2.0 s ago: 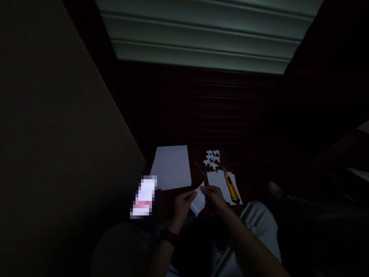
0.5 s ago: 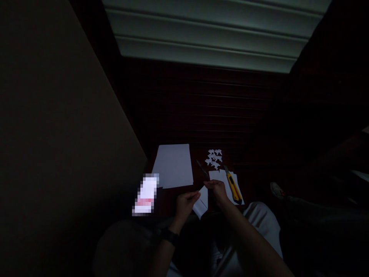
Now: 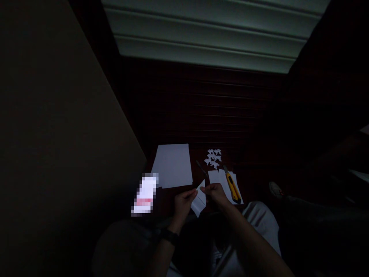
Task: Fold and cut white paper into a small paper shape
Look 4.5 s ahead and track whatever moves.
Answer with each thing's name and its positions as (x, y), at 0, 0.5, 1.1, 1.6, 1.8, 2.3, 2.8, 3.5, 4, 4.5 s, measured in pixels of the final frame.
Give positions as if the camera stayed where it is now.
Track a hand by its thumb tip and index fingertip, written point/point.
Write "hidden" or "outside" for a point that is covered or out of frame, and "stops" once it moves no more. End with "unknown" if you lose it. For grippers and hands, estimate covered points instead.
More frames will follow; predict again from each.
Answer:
small folded white paper: (199, 201) (198, 199) (200, 203) (199, 201) (198, 201) (197, 211) (193, 200) (200, 194) (197, 202) (199, 192)
left hand: (197, 193)/(196, 189) (196, 192)/(195, 189) (198, 195)/(198, 192) (196, 193)/(196, 190) (195, 193)/(196, 190) (197, 193)/(197, 195) (190, 186)/(190, 188) (199, 197)/(198, 186) (195, 191)/(195, 191) (195, 191)/(192, 184)
right hand: (203, 188)/(206, 193) (202, 193)/(206, 198) (203, 188)/(207, 191) (202, 187)/(206, 192) (201, 191)/(206, 197) (197, 202)/(204, 207) (201, 204)/(201, 197) (208, 190)/(205, 193) (203, 195)/(203, 197) (206, 191)/(206, 192)

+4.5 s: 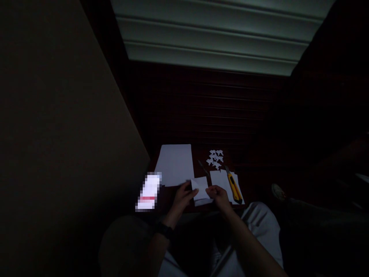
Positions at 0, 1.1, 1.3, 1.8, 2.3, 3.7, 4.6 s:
small folded white paper: (201, 191) (201, 200) (201, 202) (202, 202) (200, 181) (205, 185) (205, 183)
left hand: (197, 190)/(194, 183) (197, 195)/(200, 192) (197, 196)/(200, 191) (193, 190)/(199, 188) (202, 191)/(205, 190) (202, 192)/(202, 186) (202, 195)/(200, 187)
right hand: (208, 190)/(208, 191) (215, 195)/(210, 194) (216, 196)/(210, 190) (215, 197)/(207, 191) (210, 192)/(205, 184) (207, 186)/(208, 188) (209, 185)/(208, 186)

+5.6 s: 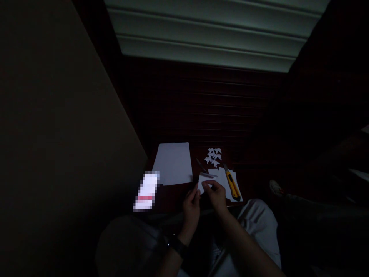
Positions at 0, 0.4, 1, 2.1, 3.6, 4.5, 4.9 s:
left hand: (199, 193)/(199, 184) (199, 192)/(198, 185) (200, 190)/(200, 189) (200, 192)/(200, 192) (196, 185)/(196, 186) stops
right hand: (206, 184)/(205, 183) (205, 184)/(206, 182) (206, 184)/(206, 183) (205, 185)/(205, 183) (201, 192)/(198, 197) stops

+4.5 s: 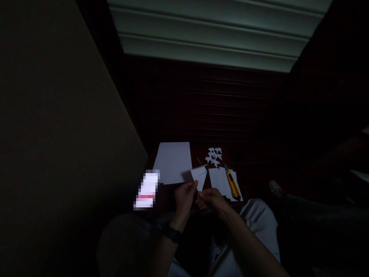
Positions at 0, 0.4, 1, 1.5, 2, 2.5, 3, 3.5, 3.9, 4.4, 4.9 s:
small folded white paper: (199, 176) (200, 176) (201, 185) (200, 185) (201, 187) (201, 187) (200, 183) (199, 180) stops
right hand: (201, 193)/(198, 199) (200, 193)/(199, 199) (205, 183)/(207, 187) (205, 183)/(209, 188) (207, 180)/(208, 184) (206, 180)/(208, 187) (203, 186)/(205, 192) (202, 188)/(204, 196) (200, 189)/(201, 197) (199, 193)/(200, 201) (199, 199)/(203, 202)

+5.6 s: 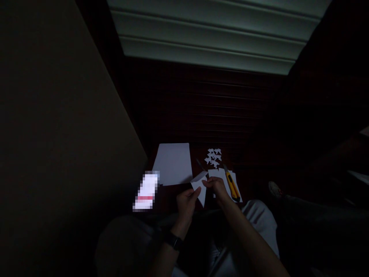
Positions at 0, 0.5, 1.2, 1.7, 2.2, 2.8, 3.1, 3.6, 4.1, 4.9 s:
small folded white paper: (200, 186) (197, 182) (194, 180) (191, 180) (190, 180) (202, 184) (208, 178) (201, 186) (199, 192) (198, 191)
left hand: (200, 191)/(200, 193) (198, 189)/(198, 191) (199, 188)/(201, 188) (197, 187)/(198, 188) (196, 185)/(197, 183) (204, 196)/(204, 195) (202, 200)/(201, 197) (202, 196)/(201, 190) (200, 195)/(201, 194) (196, 190)/(199, 193)
right hand: (204, 181)/(208, 184) (204, 188)/(205, 197) (200, 191)/(200, 198) (199, 196)/(197, 203) (207, 185)/(205, 187) (208, 182)/(210, 185) (214, 176)/(215, 181) (204, 192)/(208, 180) (206, 195)/(205, 182) (212, 185)/(212, 182)

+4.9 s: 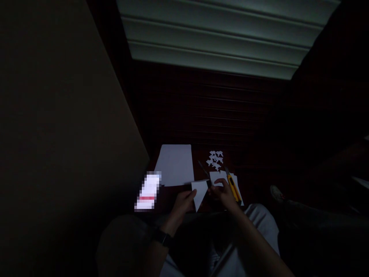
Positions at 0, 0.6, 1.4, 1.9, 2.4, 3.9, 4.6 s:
small folded white paper: (199, 192) (202, 200) (201, 193) (206, 197) (209, 201) (201, 202) (201, 201)
left hand: (197, 192)/(200, 195) (196, 191)/(199, 194) (192, 188)/(194, 187) (196, 191)/(199, 192) (194, 192)/(198, 195) stops
right hand: (213, 187)/(214, 184) (210, 191)/(206, 193) (211, 198)/(212, 189) (207, 195)/(207, 191) (209, 195)/(207, 195) (208, 194)/(204, 190) (208, 196)/(204, 188)

